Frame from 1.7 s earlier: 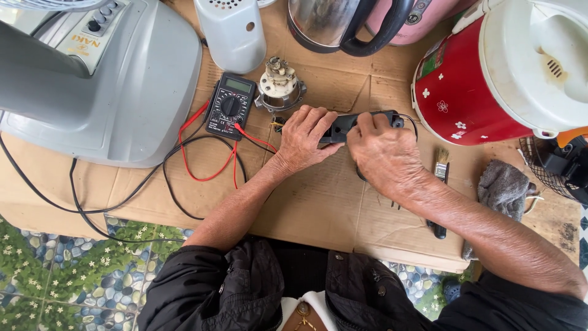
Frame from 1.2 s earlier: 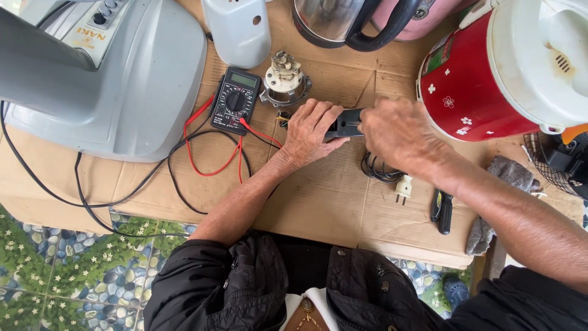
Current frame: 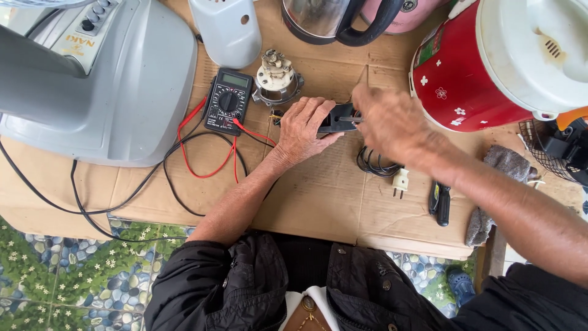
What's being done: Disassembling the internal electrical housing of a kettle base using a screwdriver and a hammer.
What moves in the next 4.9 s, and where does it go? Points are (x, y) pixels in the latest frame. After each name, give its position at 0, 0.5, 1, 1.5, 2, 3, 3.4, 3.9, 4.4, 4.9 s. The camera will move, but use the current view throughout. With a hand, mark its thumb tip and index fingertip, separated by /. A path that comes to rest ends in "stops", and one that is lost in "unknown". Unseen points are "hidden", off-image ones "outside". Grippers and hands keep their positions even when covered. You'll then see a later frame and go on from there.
black plastic housing with copper coil: (342, 117) (345, 113) (337, 120) (346, 114) (328, 119) (384, 106) (333, 115) stops
right hand: (363, 130)/(365, 114) (341, 140)/(345, 141) (355, 121)/(358, 118) (363, 132)/(360, 133) (350, 124)/(350, 125) (346, 122)/(343, 126) (362, 120)/(353, 119) (369, 127)/(361, 124) (371, 133)/(365, 126) (365, 127)/(360, 129)

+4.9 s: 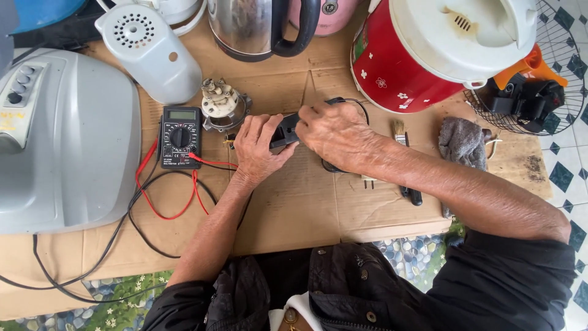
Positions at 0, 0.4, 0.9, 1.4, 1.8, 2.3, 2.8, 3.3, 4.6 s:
thin metal screwdriver tool: hidden hidden hidden hidden hidden hidden (348, 119) (356, 126) (330, 119)
left hand: (295, 138)/(282, 117) (289, 138)/(282, 119) (287, 134)/(282, 119) (285, 131)/(281, 119) (288, 133)/(281, 120) (292, 139)/(282, 120) stops
right hand: (318, 133)/(313, 136) (310, 138)/(310, 140) (302, 140)/(302, 144) (303, 148)/(307, 152) (300, 137)/(299, 139) (309, 126)/(307, 122) (361, 129)/(360, 125) (367, 131)/(362, 126) (346, 122)/(348, 123)

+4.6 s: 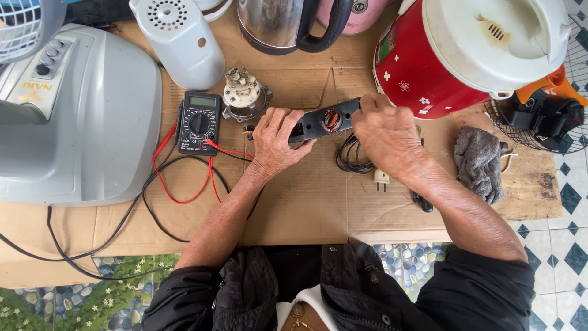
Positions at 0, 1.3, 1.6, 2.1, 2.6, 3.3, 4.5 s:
thin metal screwdriver tool: (350, 116) (362, 120) (357, 120) (359, 120) (360, 121) (363, 121) hidden
right hand: (367, 121)/(368, 122) (377, 126)/(378, 125) (376, 126)/(373, 126) (375, 128)/(375, 128) (374, 131)/(375, 127) (376, 130)/(377, 125) (361, 124)/(359, 125)

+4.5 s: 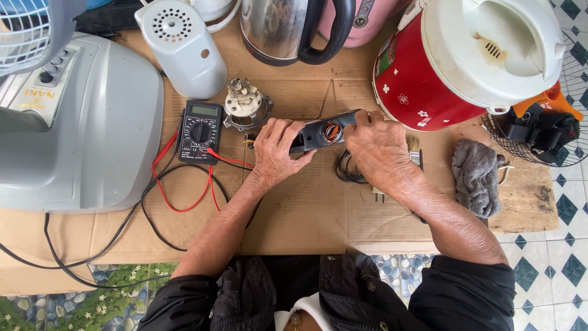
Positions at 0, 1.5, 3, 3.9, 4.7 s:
thin metal screwdriver tool: hidden (360, 133) (360, 134) (347, 128) (373, 130)
right hand: (361, 136)/(359, 137) (384, 140)/(375, 139) (381, 143)/(370, 140) (343, 129)/(345, 124) (360, 138)/(361, 132)

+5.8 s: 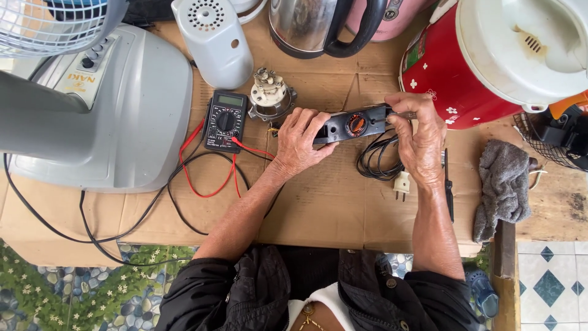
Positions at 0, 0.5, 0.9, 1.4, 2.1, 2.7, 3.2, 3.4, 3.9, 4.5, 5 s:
thin metal screwdriver tool: (401, 116) (399, 121) (400, 119) (416, 130) (412, 134) (407, 134) (398, 131) (391, 126) (403, 121) (402, 119) (406, 115)
right hand: (391, 112)/(396, 108) (396, 119)/(397, 115) (397, 114)/(399, 110) (403, 124)/(413, 124) (409, 131)/(415, 133) (416, 135)/(420, 139) (404, 136)/(410, 137) (402, 132)/(402, 130) (397, 121)/(403, 116) (394, 116)/(402, 114) (399, 113)/(409, 112)

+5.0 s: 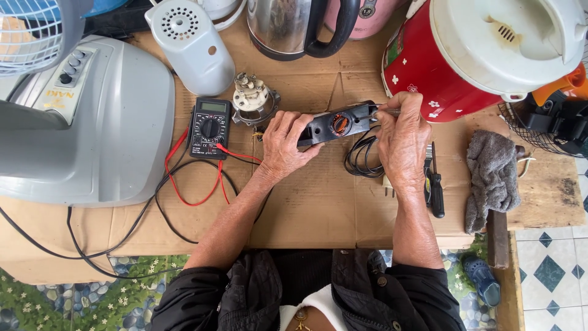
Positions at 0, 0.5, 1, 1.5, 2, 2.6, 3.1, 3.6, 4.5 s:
thin metal screwdriver tool: (387, 111) (387, 117) (373, 118) (382, 108) (399, 128) (389, 134) (387, 135) (384, 135) (422, 92)
right hand: (380, 109)/(389, 108) (379, 114)/(388, 115) (370, 120)/(372, 115) (376, 109)/(388, 104) (396, 124)/(408, 125) (388, 133)/(398, 138) (392, 136)/(400, 141) (384, 135)/(392, 138) (437, 91)/(441, 95)

